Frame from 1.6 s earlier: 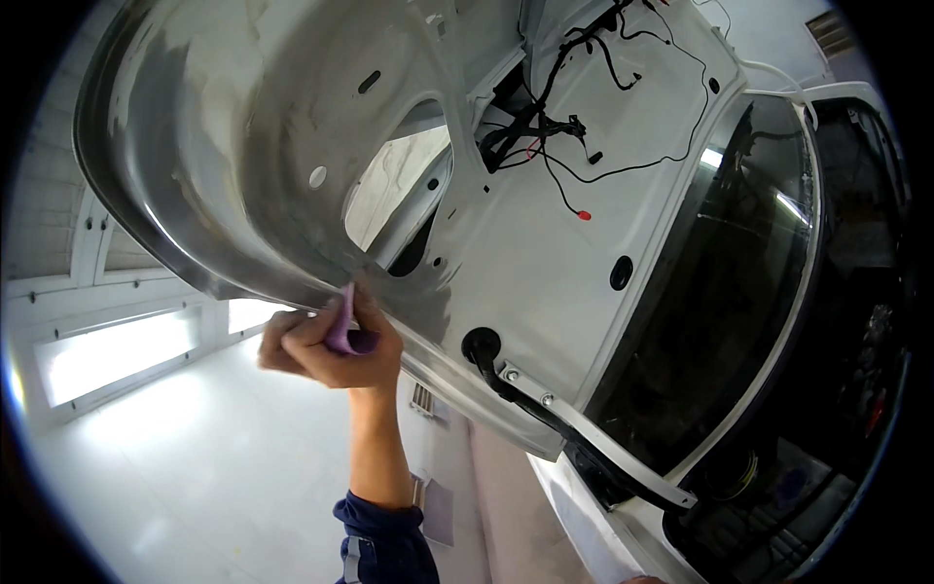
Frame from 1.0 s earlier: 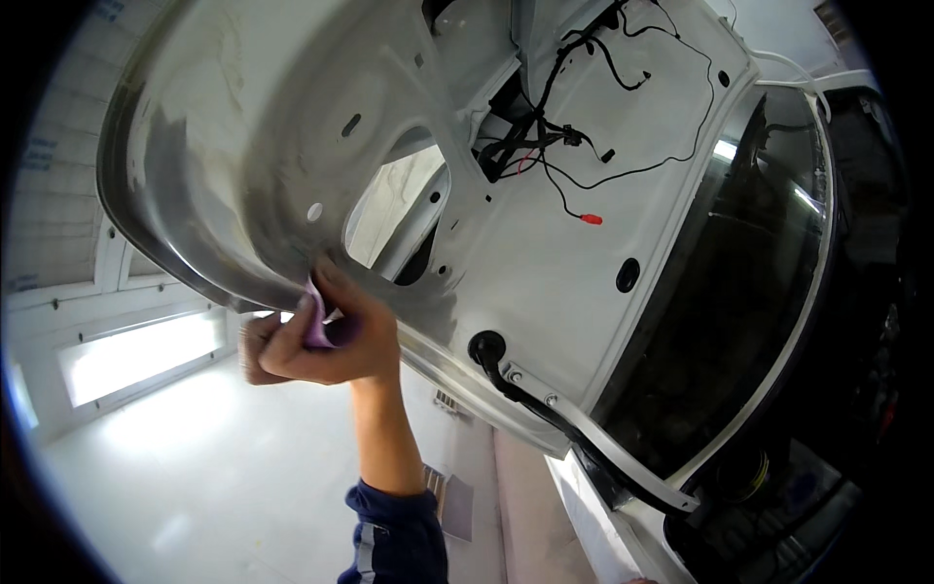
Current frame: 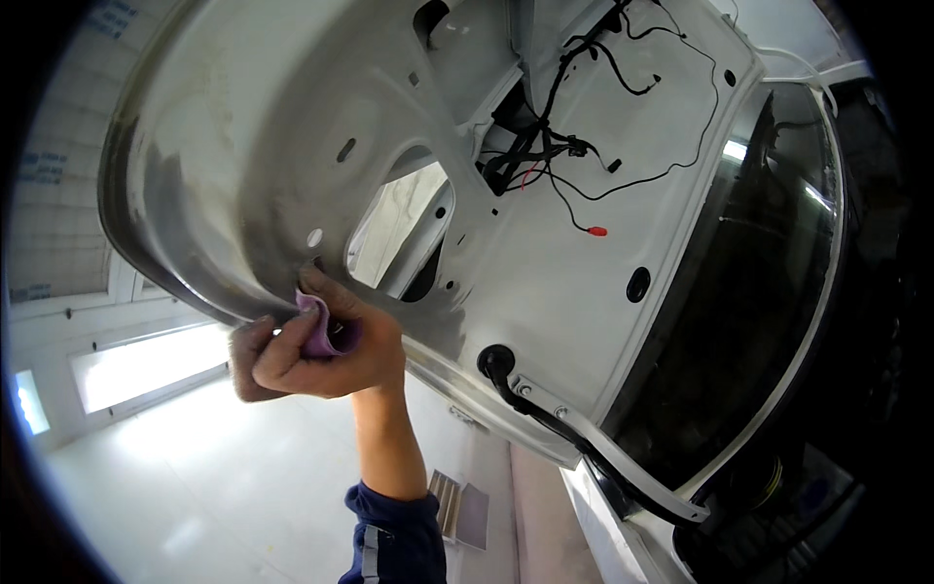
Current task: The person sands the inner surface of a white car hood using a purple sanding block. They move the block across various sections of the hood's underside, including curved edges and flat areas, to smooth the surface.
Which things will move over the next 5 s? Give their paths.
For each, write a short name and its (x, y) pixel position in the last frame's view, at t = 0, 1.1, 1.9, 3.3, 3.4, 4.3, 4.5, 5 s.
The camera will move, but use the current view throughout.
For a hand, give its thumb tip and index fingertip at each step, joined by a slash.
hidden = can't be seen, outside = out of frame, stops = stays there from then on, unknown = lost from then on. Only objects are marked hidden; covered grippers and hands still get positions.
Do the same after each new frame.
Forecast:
purple sandpaper: (323, 327) (502, 466) (449, 406) (387, 355) (411, 333) (379, 387) (385, 402) (383, 421)
left hand: (308, 275)/(302, 319) (515, 454)/(491, 451) (211, 437)/(182, 353) (156, 254)/(205, 233) (155, 238)/(205, 221) (186, 231)/(225, 238) (169, 233)/(200, 242) (218, 234)/(192, 274)
right hand: outside outside/(594, 569) (448, 420)/(442, 365) (364, 362)/(339, 306) (368, 351)/(345, 299) (286, 397)/(295, 325) (267, 391)/(286, 318) (266, 413)/(272, 335)

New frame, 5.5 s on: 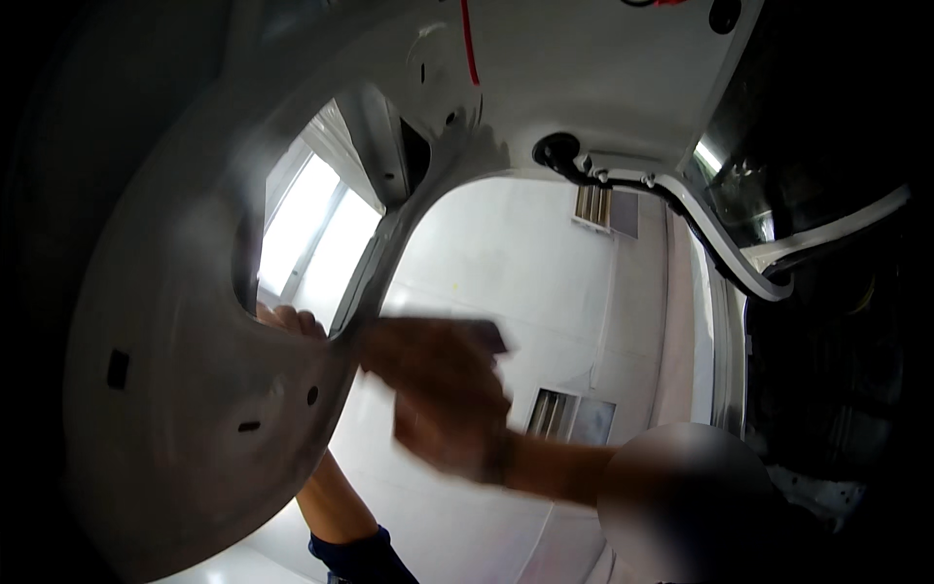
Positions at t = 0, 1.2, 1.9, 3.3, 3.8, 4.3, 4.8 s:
purple sandpaper: (445, 336) (454, 319) (567, 197) (451, 353) (464, 290) (457, 277) (464, 272)
left hand: (246, 341)/(265, 356) (241, 356)/(273, 359) (225, 367)/(228, 304) (235, 374)/(233, 310) (240, 378)/(235, 314) (241, 362)/(235, 296) (241, 383)/(230, 311)
right hand: (386, 370)/(354, 351) (395, 344)/(368, 321) (484, 184)/(456, 176) (409, 364)/(364, 394) (433, 305)/(388, 322) (426, 297)/(379, 317) (444, 295)/(391, 313)

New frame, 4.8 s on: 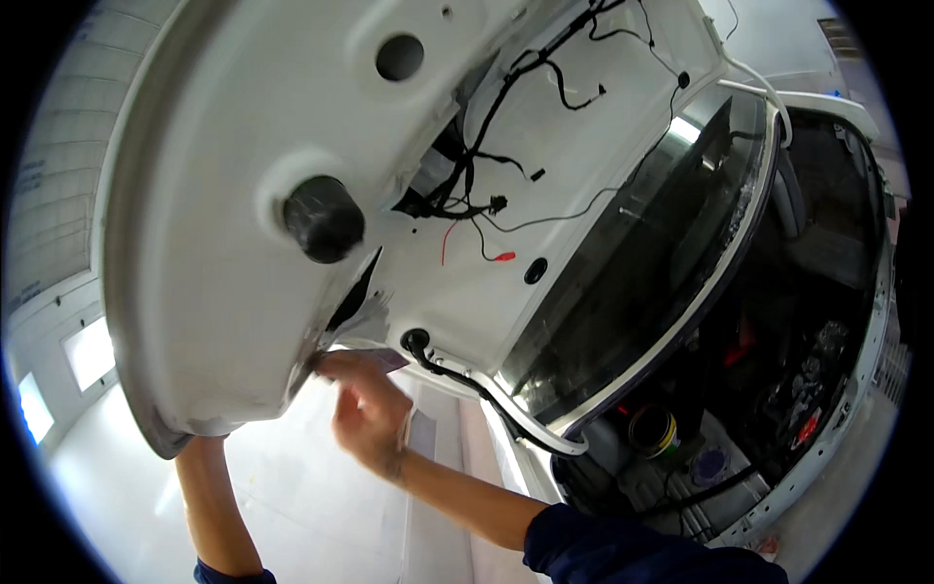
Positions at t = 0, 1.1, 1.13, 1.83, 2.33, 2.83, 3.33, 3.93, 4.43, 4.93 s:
purple sandpaper: (372, 361) (337, 383) (360, 364) (355, 374) (323, 449) (346, 402) (301, 445) (262, 463) (273, 476) (331, 439)
left hand: (168, 353)/(191, 301) (163, 364)/(187, 304) (163, 365)/(187, 306) (150, 352)/(177, 293) (141, 360)/(165, 300) (143, 359)/(167, 300) (149, 365)/(148, 315) (181, 340)/(199, 340) (218, 344)/(214, 367) (191, 332)/(209, 338)
right hand: (346, 381)/(319, 368) (344, 389)/(319, 379) (343, 395)/(317, 385) (331, 411)/(307, 384) (288, 477)/(271, 398) (324, 416)/(320, 356) (287, 374)/(290, 382) (277, 379)/(273, 405) (272, 395)/(279, 419) (333, 388)/(333, 392)

